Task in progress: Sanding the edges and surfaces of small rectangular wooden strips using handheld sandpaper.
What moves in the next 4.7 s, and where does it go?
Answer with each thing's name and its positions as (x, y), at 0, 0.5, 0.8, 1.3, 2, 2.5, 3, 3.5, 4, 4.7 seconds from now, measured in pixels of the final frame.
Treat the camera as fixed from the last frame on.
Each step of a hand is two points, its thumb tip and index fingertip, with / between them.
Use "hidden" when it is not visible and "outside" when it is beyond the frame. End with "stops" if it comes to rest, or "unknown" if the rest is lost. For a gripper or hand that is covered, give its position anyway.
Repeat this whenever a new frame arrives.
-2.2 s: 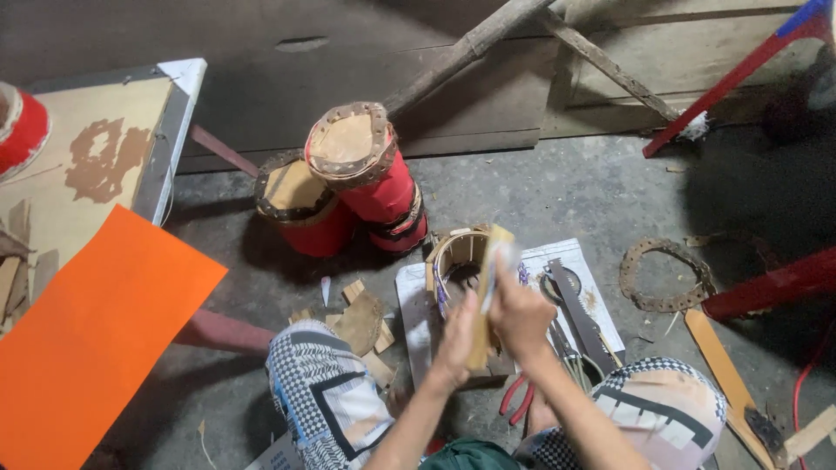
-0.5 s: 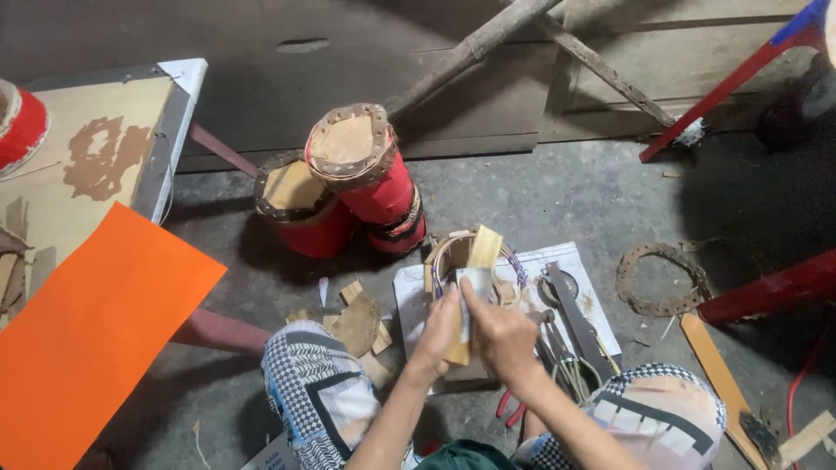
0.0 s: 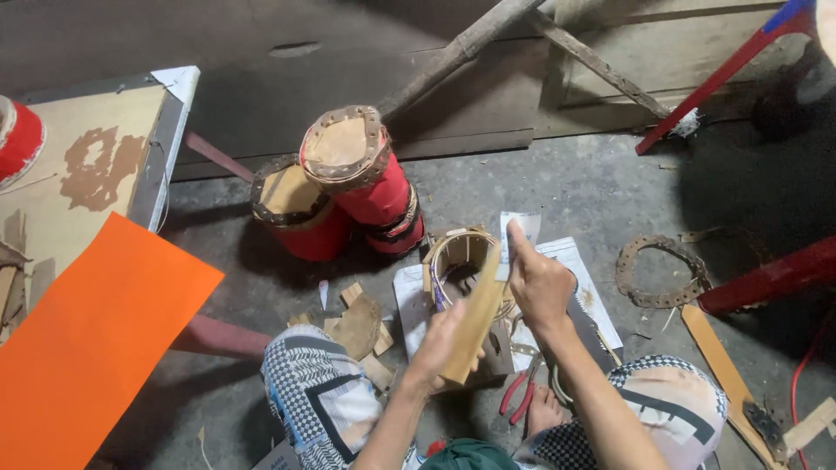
rectangular wooden strip: (477, 313) (468, 300) (464, 295) (470, 319) (462, 318) (458, 313) (431, 298) (429, 292) (481, 356) (464, 296)
piece of sandpaper: (519, 239) (472, 280) (468, 291) (491, 260) (552, 235) (508, 260) (508, 265) (496, 280) (511, 281) (489, 314)
left hand: (463, 301)/(485, 316) (452, 288)/(473, 292) (447, 284)/(469, 291) (455, 306)/(478, 315) (439, 312)/(471, 314) (458, 320)/(459, 301) (435, 294)/(419, 284) (378, 278)/(393, 283) (465, 351)/(492, 331) (479, 330)/(471, 298)
right hand: (520, 249)/(513, 223) (478, 297)/(454, 275) (469, 311)/(452, 287) (487, 268)/(493, 241) (542, 250)/(545, 222) (511, 285)/(507, 239) (503, 286)/(498, 289) (485, 305)/(480, 311) (510, 299)/(522, 314) (497, 294)/(499, 289)

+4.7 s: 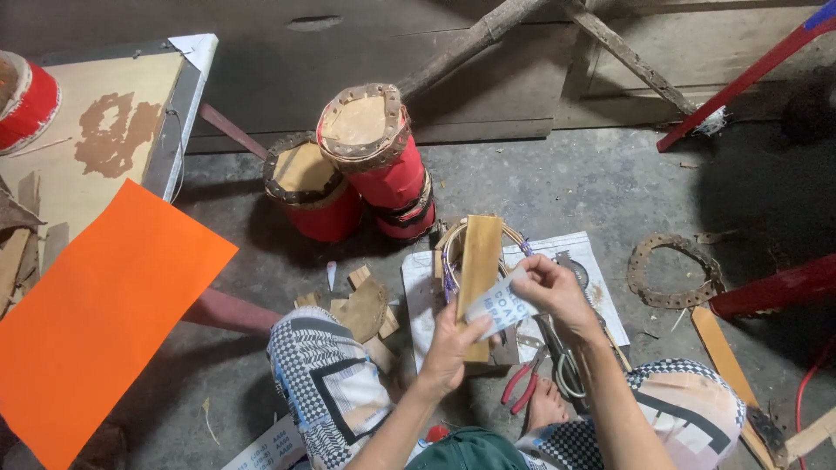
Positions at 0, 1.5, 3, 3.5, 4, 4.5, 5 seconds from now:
rectangular wooden strip: (478, 285) (504, 304) (503, 310) (500, 292) (512, 322) (506, 296) (511, 325)
piece of sandpaper: (503, 304) (525, 259) (508, 260) (487, 278) (519, 252) (490, 281) (519, 253)
left hand: (492, 320)/(485, 287) (483, 307)/(515, 314) (487, 306)/(517, 337) (477, 293)/(506, 283) (499, 324)/(521, 318) (485, 306)/(504, 337) (498, 328)/(514, 348)
right hand: (513, 285)/(515, 280) (539, 243)/(540, 262) (524, 247)/(520, 265) (486, 270)/(495, 286) (537, 239)/(533, 255) (491, 280)/(499, 295) (533, 241)/(539, 255)

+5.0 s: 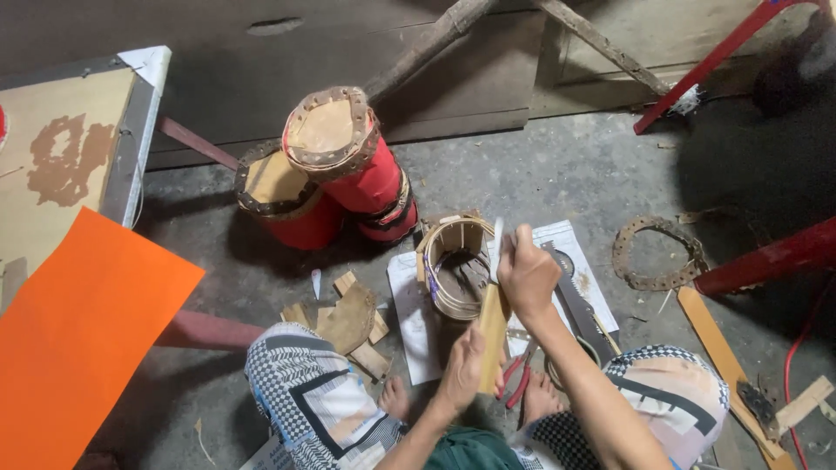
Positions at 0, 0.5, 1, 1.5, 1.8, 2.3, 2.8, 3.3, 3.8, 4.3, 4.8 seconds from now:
rectangular wooden strip: (494, 324) (482, 299) (472, 299) (465, 330) (508, 307) (505, 307) (457, 285) (445, 259) (458, 264) (462, 267) (394, 263)
piece of sandpaper: (498, 249) (458, 285) (561, 236) (497, 273) (529, 256) (524, 255) (538, 272) (493, 288) (505, 271) (501, 268) (449, 271)
left hand: (480, 329)/(499, 346) (460, 309)/(480, 343) (467, 319)/(481, 307) (465, 289)/(466, 317) (490, 360)/(491, 360) (486, 322)/(487, 303) (460, 310)/(464, 286) (486, 296)/(438, 256) (470, 288)/(465, 270) (453, 286)/(450, 273) (425, 277)/(395, 265)
right hand: (511, 237)/(518, 251) (464, 289)/(471, 303) (559, 230)/(551, 226) (483, 269)/(479, 264) (522, 245)/(521, 241) (512, 243)/(513, 243) (510, 248)/(502, 256) (488, 264)/(483, 269) (504, 259)/(511, 245) (497, 261)/(509, 245) (478, 270)/(473, 257)

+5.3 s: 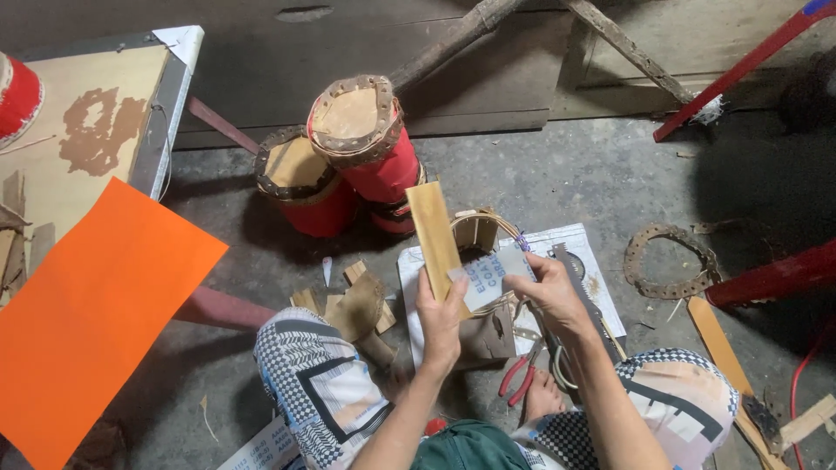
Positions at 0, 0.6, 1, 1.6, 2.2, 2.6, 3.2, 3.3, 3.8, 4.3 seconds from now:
rectangular wooden strip: (439, 252) (490, 273) (498, 273) (506, 284) (512, 290) (491, 269) (488, 271) (501, 288) (484, 268) (495, 268)
piece of sandpaper: (491, 277) (505, 277) (511, 267) (524, 249) (537, 249) (496, 275) (490, 280) (516, 259) (494, 278) (497, 278)
left hand: (465, 274)/(439, 256) (480, 285)/(471, 275) (496, 296)/(485, 278) (495, 300)/(497, 277) (501, 307)/(498, 284) (481, 287)/(492, 264) (473, 287)/(472, 269) (490, 306)/(497, 289) (468, 285)/(475, 270) (486, 293)/(495, 274)
right hand: (493, 283)/(497, 270) (508, 257)/(514, 267) (519, 252)/(526, 263) (532, 234)/(537, 245) (549, 233)/(547, 247) (507, 259)/(505, 276) (504, 269)/(503, 278) (533, 246)/(526, 264) (503, 268)/(501, 277) (505, 268)/(514, 278)

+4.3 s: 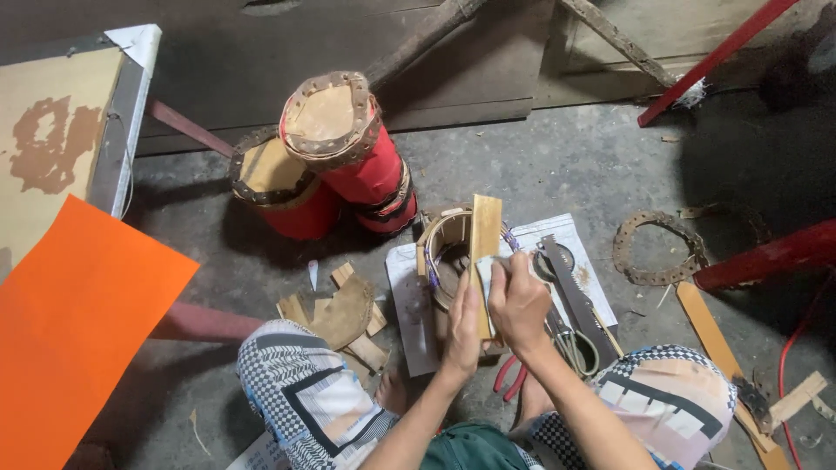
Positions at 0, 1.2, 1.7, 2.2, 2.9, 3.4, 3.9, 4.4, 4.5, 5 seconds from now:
rectangular wooden strip: (485, 266) (482, 271) (492, 286) (499, 296) (498, 302) (495, 304) (490, 299) (490, 293) (496, 301) (477, 299)
piece of sandpaper: (487, 275) (483, 278) (503, 259) (510, 250) (508, 242) (496, 252) (569, 225) (529, 228) (531, 231) (516, 241)
left hand: (476, 293)/(485, 272) (468, 289)/(480, 264) (479, 305)/(491, 282) (482, 309)/(498, 297) (483, 318)/(497, 298) (484, 317)/(499, 305) (484, 324)/(492, 300) (493, 328)/(496, 309) (497, 330)/(498, 320) (450, 265)/(474, 285)
right hand: (495, 265)/(504, 275) (489, 269)/(492, 276) (519, 244)/(513, 266) (521, 240)/(520, 258) (522, 233)/(518, 250) (513, 243)/(509, 266) (590, 212)/(593, 221) (522, 260)/(509, 237) (511, 255)/(517, 257) (495, 258)/(502, 268)

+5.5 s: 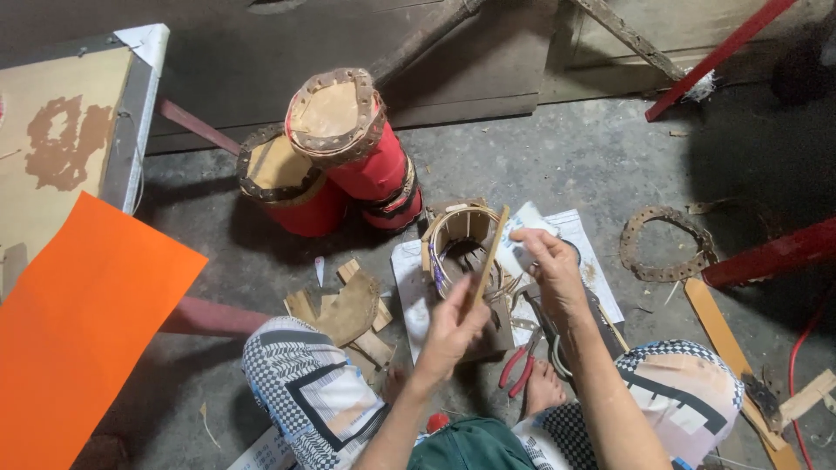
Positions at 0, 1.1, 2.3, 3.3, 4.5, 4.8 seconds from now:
rectangular wooden strip: (487, 265) (449, 267) (461, 280) (464, 284) (481, 303) (480, 305)
piece of sandpaper: (528, 227) (542, 229) (549, 252) (509, 248) (466, 286) (466, 295)
left hand: (491, 310)/(484, 282) (477, 309)/(471, 275) (472, 302)/(475, 282) (452, 291)/(474, 283) (466, 305)/(484, 321) (464, 307)/(487, 313)
right hand: (524, 230)/(514, 232) (534, 236)/(559, 196) (528, 237)/(506, 230) (508, 240)/(499, 234) (474, 269)/(478, 282) (469, 275)/(477, 292)

